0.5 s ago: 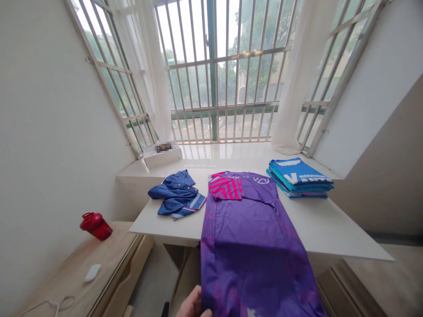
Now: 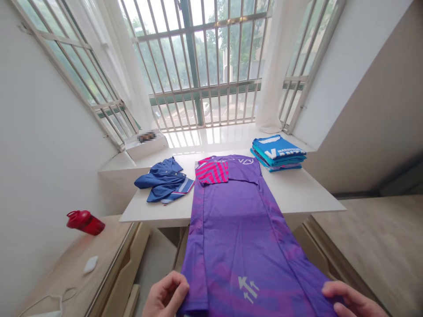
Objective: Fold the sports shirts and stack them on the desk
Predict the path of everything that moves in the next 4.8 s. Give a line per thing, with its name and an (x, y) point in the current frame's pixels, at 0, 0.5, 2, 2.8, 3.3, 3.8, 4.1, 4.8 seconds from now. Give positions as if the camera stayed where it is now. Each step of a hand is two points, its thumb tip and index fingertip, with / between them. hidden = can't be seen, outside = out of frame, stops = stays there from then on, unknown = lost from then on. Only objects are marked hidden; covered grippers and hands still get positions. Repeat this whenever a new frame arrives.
purple sports shirt with pink stripes: (235, 202) (235, 196) (232, 185) (230, 184) (229, 181) (230, 183) stops

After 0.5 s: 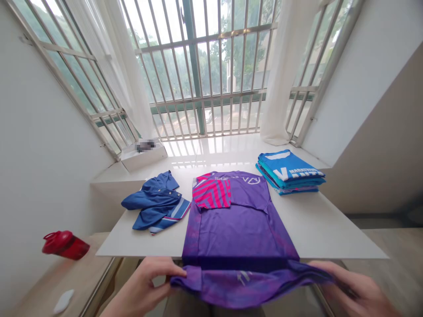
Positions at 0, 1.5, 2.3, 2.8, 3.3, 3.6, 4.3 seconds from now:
purple sports shirt with pink stripes: (238, 232) (234, 209) (233, 208) (230, 206) (232, 207) stops
left hand: (179, 277)/(182, 275) (196, 198)/(196, 199) (199, 199)/(197, 200) (194, 205)/(199, 205) (197, 196)/(199, 193) stops
right hand: (308, 263)/(303, 256) (258, 192)/(263, 196) (262, 198)/(262, 194) (265, 201)/(263, 203) (262, 195)/(263, 192) (262, 193)/(263, 188) (262, 191)/(266, 193)

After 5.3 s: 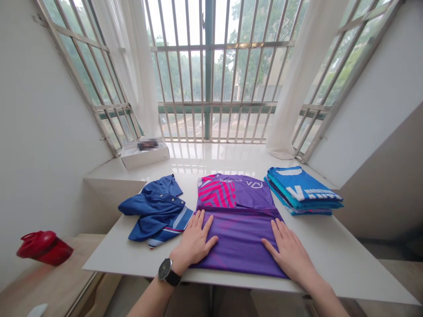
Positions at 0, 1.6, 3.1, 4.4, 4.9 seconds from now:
purple sports shirt with pink stripes: (241, 224) (249, 259) (241, 236) (241, 219) (242, 219)
left hand: (216, 239)/(213, 218) (184, 264)/(188, 268) (200, 201)/(197, 204) (205, 189)/(203, 187) (207, 192)/(210, 187)
right hand: (264, 241)/(270, 222) (336, 285)/(326, 274) (271, 210)/(274, 214) (227, 194)/(225, 193) (219, 197)/(217, 191)

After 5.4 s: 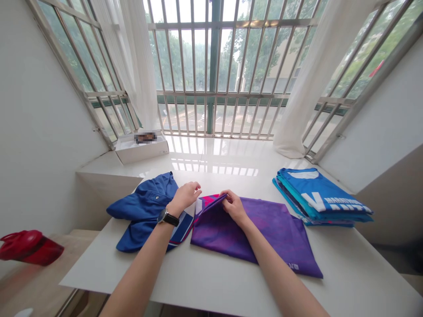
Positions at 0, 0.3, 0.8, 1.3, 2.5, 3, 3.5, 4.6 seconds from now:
purple sports shirt with pink stripes: (250, 231) (250, 231) (251, 230) (250, 230) (249, 225) (233, 222) (228, 221) (226, 221)
left hand: (202, 191)/(201, 190) (201, 198)/(197, 198) (202, 199)/(200, 199) (214, 201)/(211, 205) (229, 215)/(228, 204) (221, 208)/(218, 203) (254, 270)/(248, 258) (248, 252)/(246, 250)
right hand: (220, 199)/(220, 198) (223, 199)/(225, 199) (224, 201)/(225, 199) (227, 198)/(226, 197) (282, 247)/(277, 240) (231, 271)/(229, 250) (274, 286)/(266, 278) (262, 281)/(256, 278)

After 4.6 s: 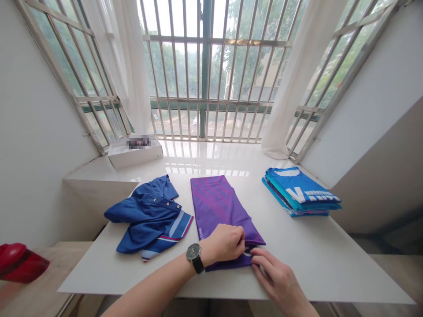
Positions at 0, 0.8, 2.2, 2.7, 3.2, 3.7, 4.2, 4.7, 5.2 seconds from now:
purple sports shirt with pink stripes: (222, 217) (222, 217) (223, 218) (224, 218) (223, 217) (224, 215) (224, 219) (231, 242) (232, 239)
left hand: (243, 242)/(241, 241) (242, 232)/(243, 232) (246, 249)/(245, 246) (244, 242)/(242, 241) (244, 245)/(243, 243) (254, 267)/(250, 253) (239, 285)/(242, 253) (203, 296)/(224, 286) (205, 276)/(214, 270)
right hand: (256, 265)/(251, 264) (250, 256)/(245, 257) (254, 249)/(252, 248) (252, 247)/(252, 247) (248, 244)/(250, 251) (276, 239)/(271, 229) (244, 253)/(241, 233) (260, 295)/(249, 264) (274, 279)/(261, 271)

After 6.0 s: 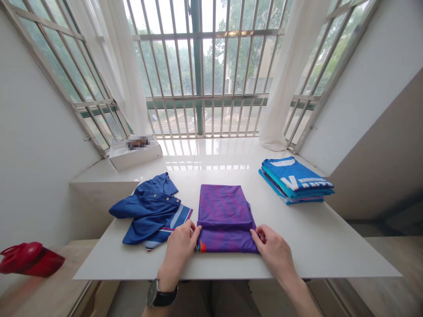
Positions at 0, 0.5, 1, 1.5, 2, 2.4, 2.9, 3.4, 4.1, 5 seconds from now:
purple sports shirt with pink stripes: (225, 218) (227, 215) (227, 224) (230, 222) (235, 229) (236, 241) (236, 241) (235, 229) stops
left hand: (197, 226)/(193, 234) (217, 250)/(219, 227) (259, 297)/(248, 255) (209, 255)/(213, 239) (237, 277)/(235, 248) (210, 286)/(218, 265) (210, 274)/(221, 271) (212, 229)/(210, 238) (213, 225)/(214, 225) (216, 230)/(212, 230)
right hand: (253, 229)/(257, 238) (227, 254)/(226, 230) (247, 233)/(243, 226) (256, 241)/(250, 230) (250, 253)/(241, 233) (272, 285)/(258, 267) (275, 270)/(264, 257) (260, 235)/(265, 247) (256, 229)/(257, 228) (249, 226)/(248, 227)

